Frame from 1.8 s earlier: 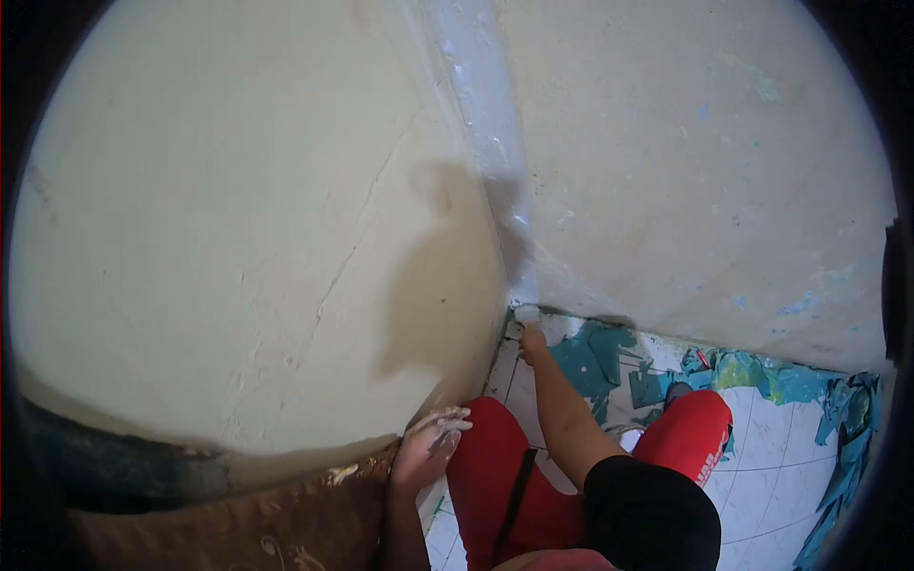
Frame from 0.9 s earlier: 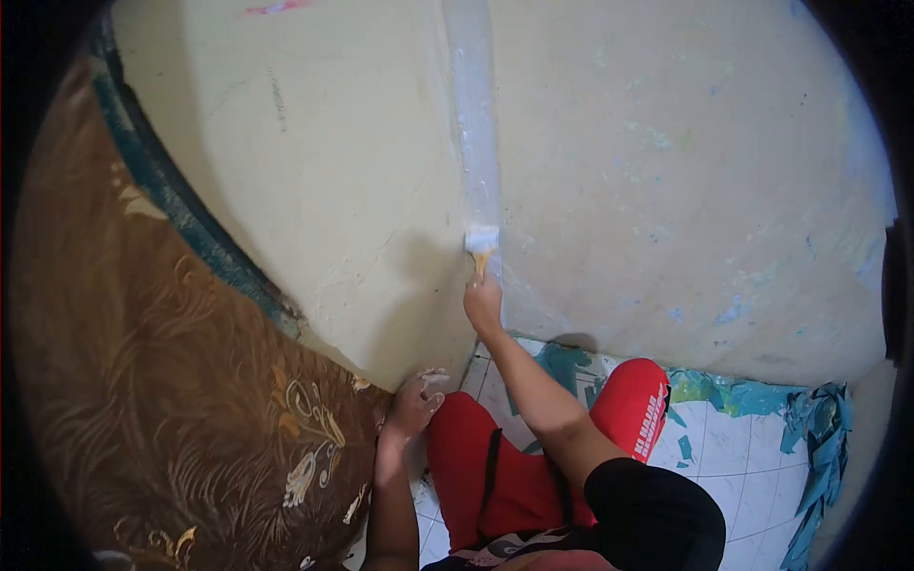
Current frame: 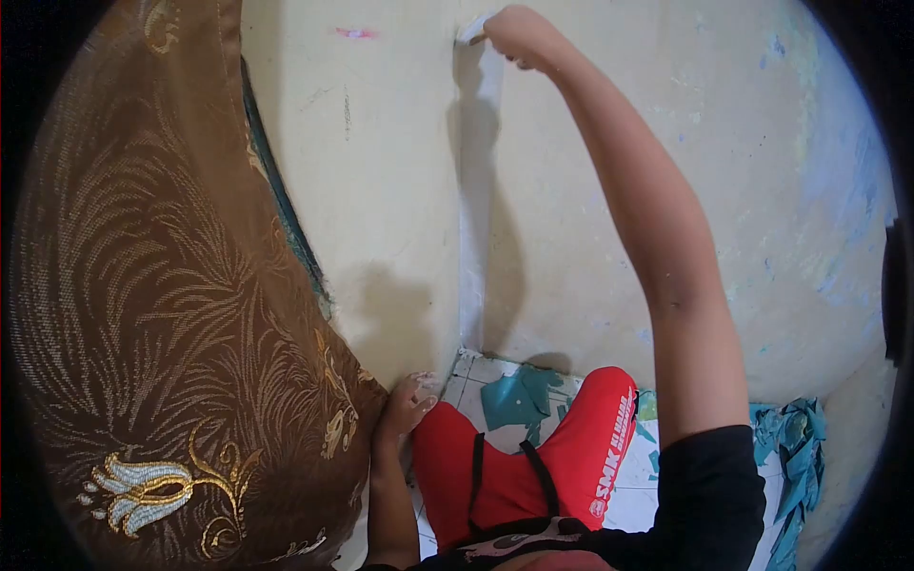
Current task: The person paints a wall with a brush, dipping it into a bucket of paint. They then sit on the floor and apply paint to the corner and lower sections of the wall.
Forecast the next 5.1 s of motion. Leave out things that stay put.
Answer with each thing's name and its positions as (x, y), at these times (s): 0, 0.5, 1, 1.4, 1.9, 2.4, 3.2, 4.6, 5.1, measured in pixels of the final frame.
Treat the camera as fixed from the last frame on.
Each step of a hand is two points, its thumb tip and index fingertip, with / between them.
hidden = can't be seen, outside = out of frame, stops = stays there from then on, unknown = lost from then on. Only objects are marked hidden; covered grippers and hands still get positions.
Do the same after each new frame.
paintbrush with orange-tipped handle: (477, 31) (483, 10) (476, 252) (479, 304) (485, 53) (472, 129) (455, 233) (461, 269) (490, 139)
right hand: (498, 38)/(492, 45) (496, 29)/(501, 20) (476, 281)/(486, 267) (489, 305)/(488, 302) (496, 37)/(508, 30) outside (466, 231)/(469, 229) (466, 295)/(464, 286) (483, 123)/(497, 122)

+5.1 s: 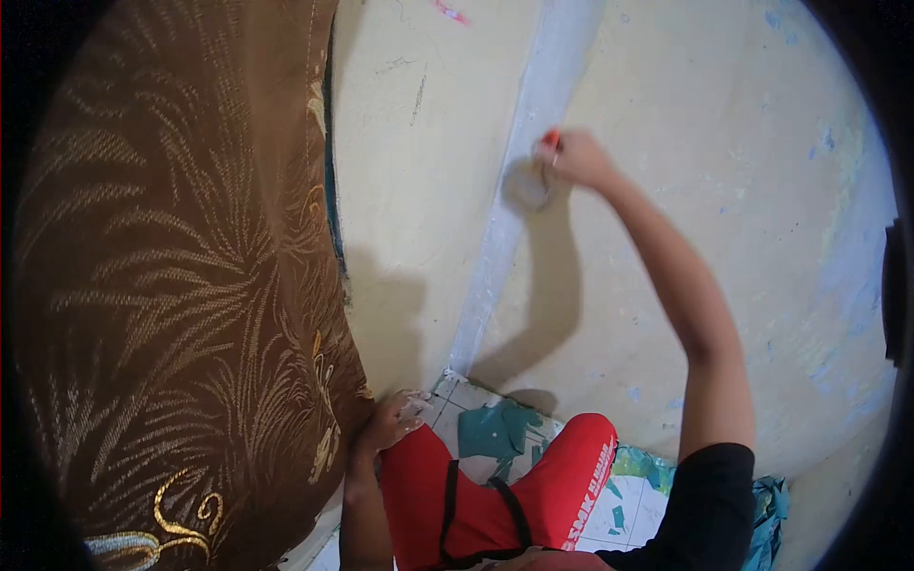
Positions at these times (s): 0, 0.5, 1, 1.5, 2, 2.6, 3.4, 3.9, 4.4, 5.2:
paintbrush with orange-tipped handle: (543, 168) (525, 179) (508, 190) (465, 314) (552, 381) (570, 389) (514, 351) (551, 140) (526, 203) (492, 283)
large teal sheet of peeled paint: (494, 431) (494, 431) (494, 431) (494, 431) (493, 426) (469, 394) stops

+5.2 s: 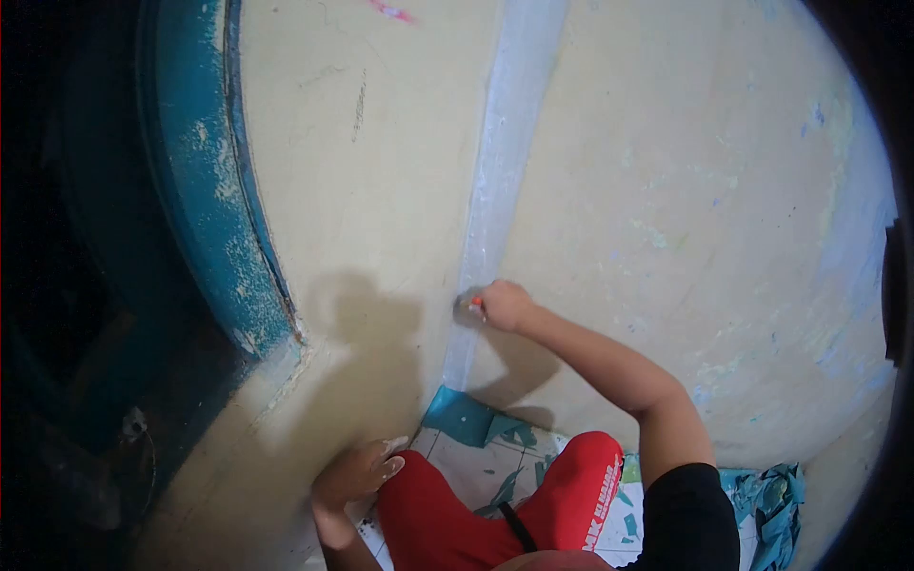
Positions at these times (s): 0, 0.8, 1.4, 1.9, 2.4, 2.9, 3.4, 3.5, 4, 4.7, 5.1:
paintbrush with orange-tipped handle: (474, 304) outside (534, 78) outside (517, 179) (530, 188) (561, 66) (566, 43) (472, 339) (566, 419) (585, 461)
left hand: (401, 463)/(400, 444) (397, 463)/(390, 456) (399, 463)/(392, 453) (399, 463)/(394, 451) (399, 463)/(400, 447) (400, 462)/(394, 451) (403, 461)/(402, 445) (401, 461)/(403, 444) (403, 464)/(402, 446) (404, 469)/(401, 453) (405, 443)/(410, 436)
right hand: (477, 306)/(485, 304) outside (563, 39)/(567, 60) outside (536, 224)/(528, 205) (535, 176)/(538, 173) outside (587, 37)/(594, 33) (470, 372)/(471, 362) (567, 423)/(567, 418) (602, 457)/(598, 454)

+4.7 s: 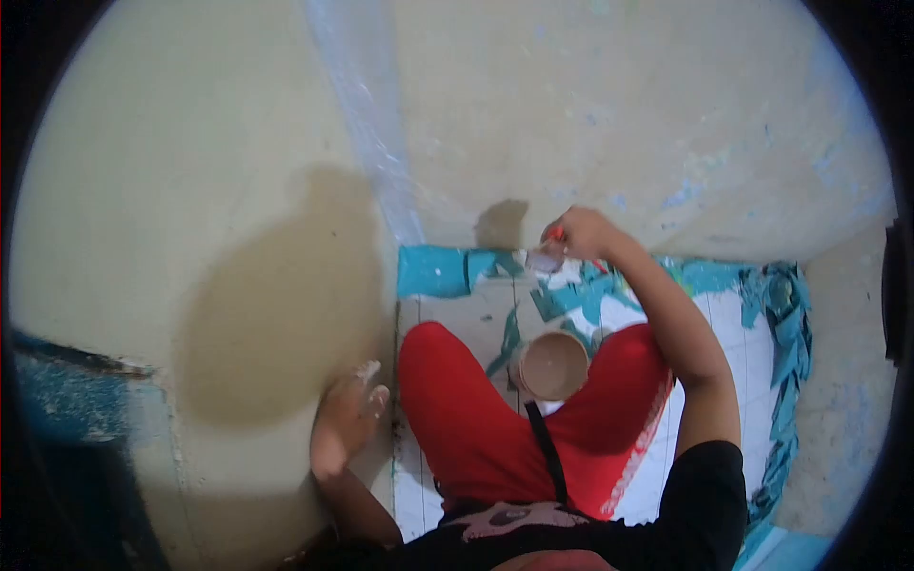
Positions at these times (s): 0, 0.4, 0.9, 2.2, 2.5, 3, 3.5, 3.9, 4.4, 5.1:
paintbrush with orange-tipped handle: (547, 251) (586, 295) (557, 348) (575, 355) (576, 352) (576, 330) (574, 290) (477, 256) (436, 264) (414, 208)
small paint bucket: (551, 365) (551, 365) (551, 365) (550, 369) (556, 368) (540, 329) (540, 321) stops
left hand: (381, 396)/(372, 375) (366, 368)/(372, 350) (447, 288)/(477, 269) (542, 329)/(523, 343) (551, 330)/(526, 340) (519, 310)/(499, 316) (465, 314)/(462, 308) (360, 359)/(356, 349) (367, 380)/(366, 360) (373, 375)/(374, 360)
right hand: (550, 257)/(549, 249) (604, 287)/(598, 283) (564, 343)/(558, 340) (577, 342)/(579, 338) (579, 339)/(579, 340) (588, 321)/(583, 318) (609, 286)/(597, 287) (500, 287)/(488, 277) (434, 274)/(430, 273) (413, 225)/(407, 221)

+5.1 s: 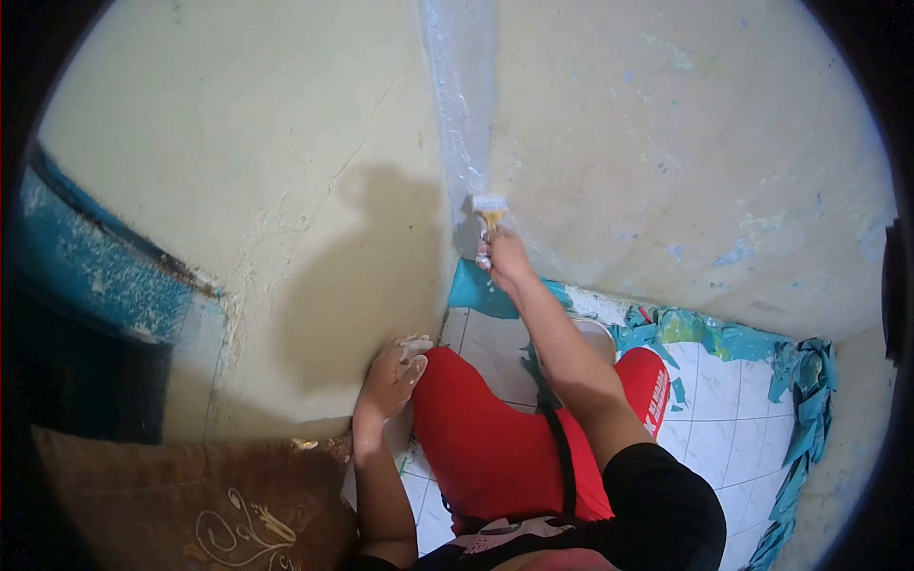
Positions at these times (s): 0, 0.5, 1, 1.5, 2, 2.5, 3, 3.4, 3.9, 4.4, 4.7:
paintbrush with orange-tipped handle: (490, 218) (529, 73) outside hidden (492, 148) (505, 123) hidden outside (486, 66) hidden outside
left hand: (423, 360)/(426, 347) (421, 360)/(422, 346) (420, 360)/(422, 348) (415, 363)/(416, 351) (403, 372)/(406, 355) (399, 384)/(400, 365) (401, 376)/(403, 353) stops
right hand: (486, 234)/(481, 229) (583, 65)/(570, 63) unknown

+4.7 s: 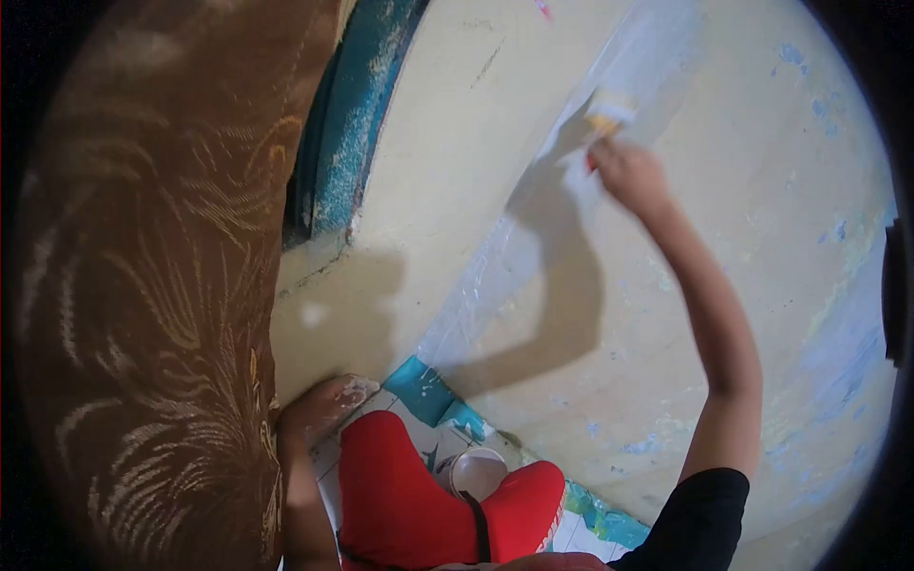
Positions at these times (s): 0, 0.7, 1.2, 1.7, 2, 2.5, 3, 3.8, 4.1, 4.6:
paintbrush with orange-tipped handle: (606, 123) (576, 191) (698, 57) (518, 293) (622, 198) (714, 76) (535, 261) (681, 23) (548, 204) (577, 203)
right hand: (605, 165)/(600, 161) (586, 173)/(588, 167) (699, 76)/(696, 62) (522, 303)/(523, 298) (631, 182)/(634, 184) (723, 85)/(721, 80) (542, 264)/(539, 258) (674, 52)/(671, 49) (539, 253)/(532, 231) (586, 193)/(588, 193)

